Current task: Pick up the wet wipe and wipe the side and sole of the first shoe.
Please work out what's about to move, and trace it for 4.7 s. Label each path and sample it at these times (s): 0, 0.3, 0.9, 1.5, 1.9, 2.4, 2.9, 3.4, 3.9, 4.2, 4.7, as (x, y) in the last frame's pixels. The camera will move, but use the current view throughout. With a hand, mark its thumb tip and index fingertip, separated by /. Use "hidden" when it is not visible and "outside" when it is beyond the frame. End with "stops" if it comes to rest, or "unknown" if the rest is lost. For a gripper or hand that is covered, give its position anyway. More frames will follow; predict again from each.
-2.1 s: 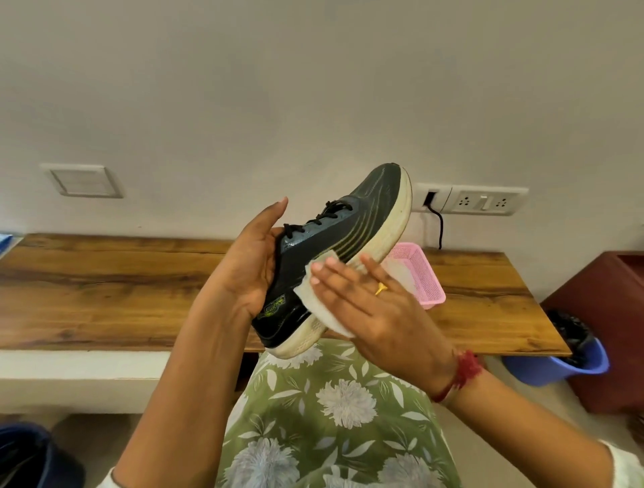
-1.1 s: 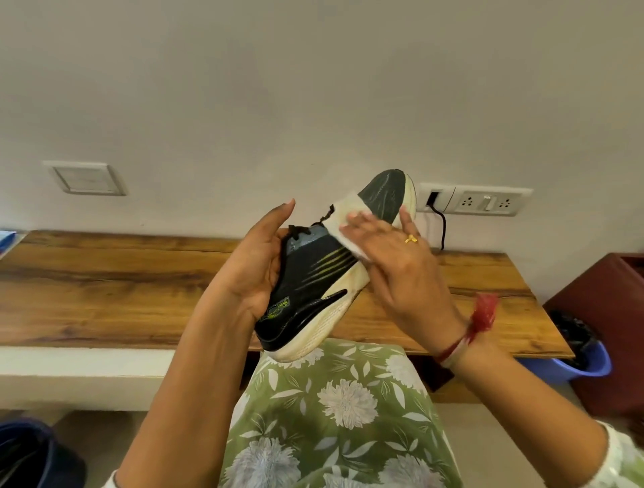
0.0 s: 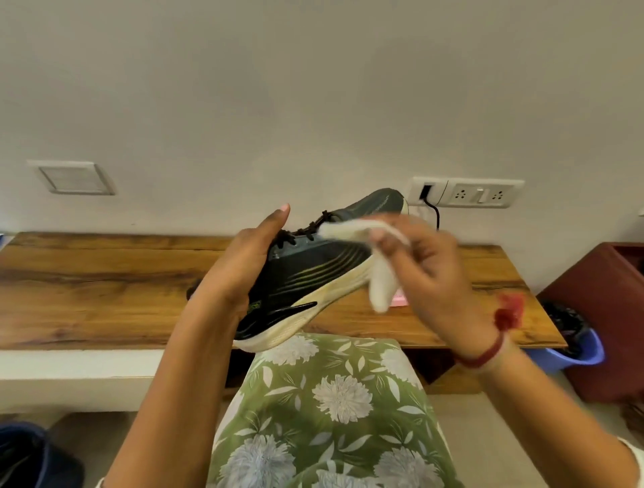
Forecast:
dark grey sneaker with cream sole: (307, 270) (298, 274) (324, 297) (326, 290) (333, 289) (337, 288) (320, 282) (312, 306) (306, 295) (311, 300) (309, 303)
white wet wipe: (374, 250) (450, 201) (369, 239) (352, 234) (353, 239) (348, 239) (411, 144) (412, 250) (406, 220) (375, 234) (351, 283)
left hand: (289, 195)/(303, 238) (285, 204)/(276, 234) (316, 218)/(290, 261) (321, 224)/(283, 251) (359, 334)/(343, 269) (356, 331)/(338, 280) (356, 305)/(327, 269) (318, 276)/(316, 293) (330, 243)/(299, 275) (337, 237)/(310, 273) (337, 246)/(312, 279)
right hand: (368, 231)/(346, 223) (440, 169)/(421, 176) (337, 271)/(327, 257) (343, 243)/(349, 250) (342, 249)/(333, 253) (335, 250)/(329, 250) (388, 90)/(376, 111) (405, 236)/(381, 217) (402, 207)/(398, 187) (387, 242)/(365, 218) (358, 305)/(338, 273)

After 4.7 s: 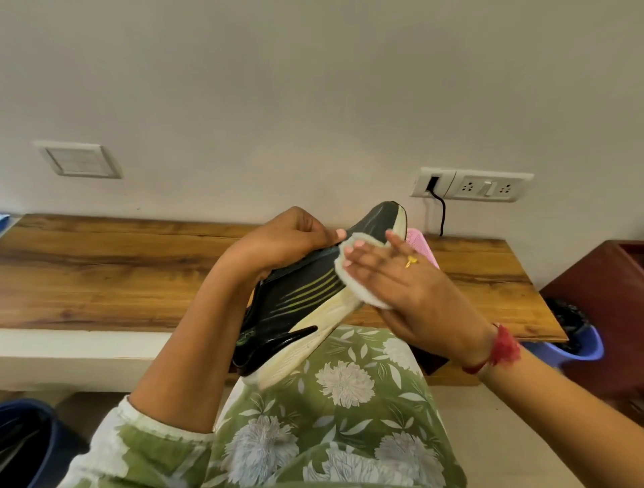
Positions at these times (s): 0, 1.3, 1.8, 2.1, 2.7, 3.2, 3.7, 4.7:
dark grey sneaker with cream sole: (317, 287) (319, 266) (324, 258) (320, 275) (316, 275) (316, 270) (328, 266) (319, 262)
white wet wipe: (360, 268) (317, 280) (297, 308) (340, 257) (327, 261) (316, 270) (304, 301) (327, 299)
left hand: (346, 231)/(320, 263) (344, 209)/(328, 241) (348, 211)/(326, 248) (344, 216)/(324, 250) (345, 213)/(325, 253) (345, 213)/(330, 249) (346, 219)/(324, 249) (339, 214)/(323, 248)
right hand: (366, 290)/(347, 258) (336, 290)/(319, 264) (322, 311)/(300, 288) (345, 280)/(338, 245) (339, 279)/(329, 244) (335, 288)/(318, 256) (331, 315)/(307, 285) (350, 319)/(329, 284)

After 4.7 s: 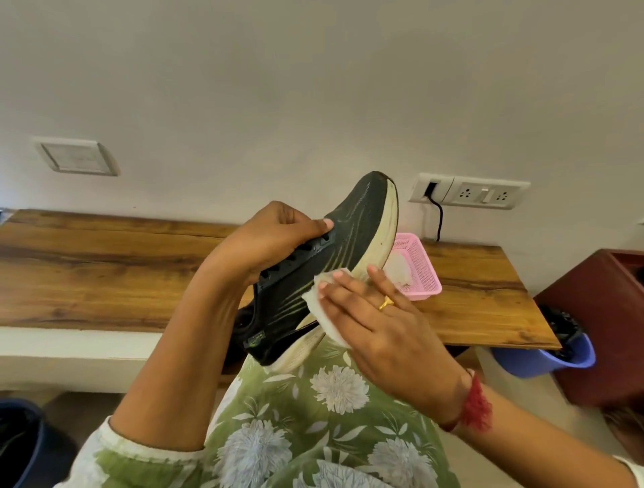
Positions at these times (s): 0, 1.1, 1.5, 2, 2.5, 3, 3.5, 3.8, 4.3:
dark grey sneaker with cream sole: (317, 267) (324, 280) (316, 287) (285, 260) (277, 263) (275, 257) (272, 258) (272, 259) (279, 263)
white wet wipe: (324, 304) (443, 202) (390, 231) (415, 219) (376, 244) (363, 255) (356, 263) (356, 257) (350, 258)
left hand: (338, 219)/(322, 253) (329, 276)/(335, 272) (337, 271)/(325, 280) (360, 295)/(308, 267) (360, 291)/(310, 272) (347, 280)/(309, 268) (328, 286)/(314, 270) (332, 278)/(312, 269) (327, 271)/(311, 266)
right hand: (347, 324)/(326, 288) (461, 182)/(427, 171) (389, 210)/(365, 213) (415, 215)/(399, 197) (387, 265)/(377, 228) (374, 271)/(365, 244) (356, 286)/(348, 256) (357, 280)/(348, 247) (346, 287)/(341, 242)

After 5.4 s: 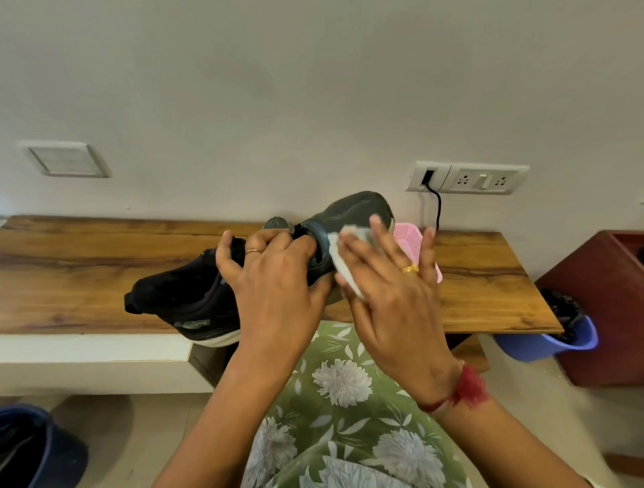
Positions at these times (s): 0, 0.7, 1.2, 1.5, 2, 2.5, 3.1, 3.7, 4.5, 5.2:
dark grey sneaker with cream sole: (272, 270) (304, 267) (303, 275) (304, 274) (303, 266) (300, 268) (304, 269) (311, 266) (321, 275) (360, 269)
white wet wipe: (347, 257) (411, 220) (366, 216) (361, 226) (359, 240) (355, 254) (357, 259) (353, 272) (421, 232) (370, 212)
left hand: (328, 274)/(315, 267) (348, 281)/(308, 273) (351, 296)/(311, 265) (354, 295)/(319, 258) (350, 294)/(313, 261) (351, 301)/(317, 265) (348, 299)/(321, 263) (349, 303)/(320, 265) (356, 313)/(335, 270) (326, 315)/(330, 265)
right hand: (345, 281)/(339, 239) (413, 196)/(389, 180) (372, 231)/(362, 198) (366, 240)/(357, 212) (372, 249)/(356, 226) (363, 267)/(351, 242) (363, 274)/(355, 252) (360, 291)/(347, 262) (414, 208)/(401, 209) (365, 240)/(343, 222)

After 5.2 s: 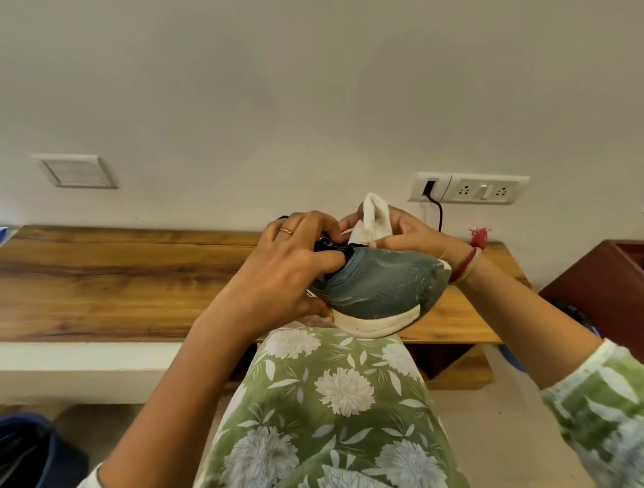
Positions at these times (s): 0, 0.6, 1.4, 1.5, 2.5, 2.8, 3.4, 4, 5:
dark grey sneaker with cream sole: (360, 277) (358, 281) (320, 310) (314, 305) (322, 283) (328, 290) (330, 296) (325, 294) (336, 290)
white wet wipe: (370, 221) (368, 230) (322, 258) (323, 253) (374, 267) (373, 273) (384, 242) (382, 240) (383, 236)
left hand: (327, 322)/(331, 273) (321, 302)/(331, 265) (332, 273)/(343, 276) (342, 280)/(347, 280) (306, 206)/(329, 255) (320, 217)/(331, 268) (328, 234)/(331, 267) (320, 248)/(337, 278) (332, 308)/(349, 282)
right hand: (365, 249)/(344, 231) (366, 268)/(345, 235) (313, 312)/(315, 255) (309, 307)/(316, 248) (357, 260)/(350, 253) (343, 263)/(347, 248) (360, 275)/(364, 263) (349, 265)/(350, 251) (345, 254)/(361, 249)

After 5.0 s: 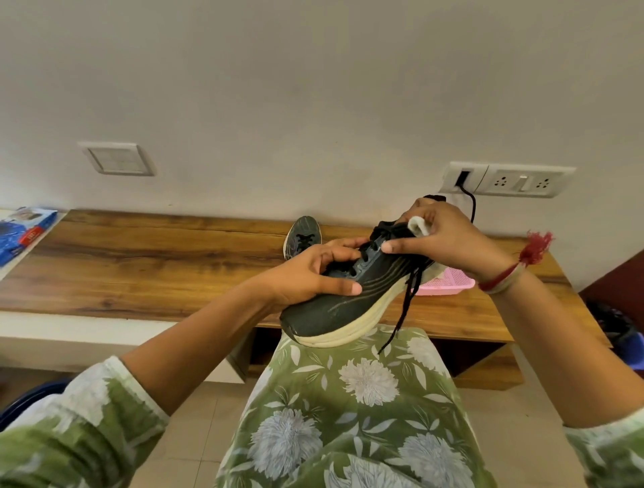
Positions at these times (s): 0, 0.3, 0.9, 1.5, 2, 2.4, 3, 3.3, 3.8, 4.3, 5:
dark grey sneaker with cream sole: (367, 280) (367, 276) (353, 282) (359, 264) (364, 261) (361, 242) (362, 232) (358, 220) (330, 204) (372, 202) (450, 188)
white wet wipe: (418, 226) (416, 227) (434, 239) (344, 285) (340, 292) (331, 284) (328, 280) (320, 277) (288, 264) (352, 228) (395, 262)
left hand: (363, 298)/(380, 273) (370, 304)/(386, 261) (333, 222)/(382, 269) (333, 205)/(389, 270) (331, 208)/(386, 267) (325, 189)/(391, 229) (322, 171)/(391, 221) (312, 161)/(388, 213) (280, 152)/(361, 185) (345, 150)/(395, 204) (402, 139)/(448, 177)
right hand: (378, 244)/(393, 239) (373, 244)/(394, 239) (413, 217)/(404, 206) (344, 297)/(326, 278) (342, 309)/(334, 289) (333, 304)/(326, 278) (332, 293)/(327, 271) (326, 288)/(321, 268) (289, 270)/(287, 261) (354, 245)/(344, 224) (401, 275)/(381, 254)

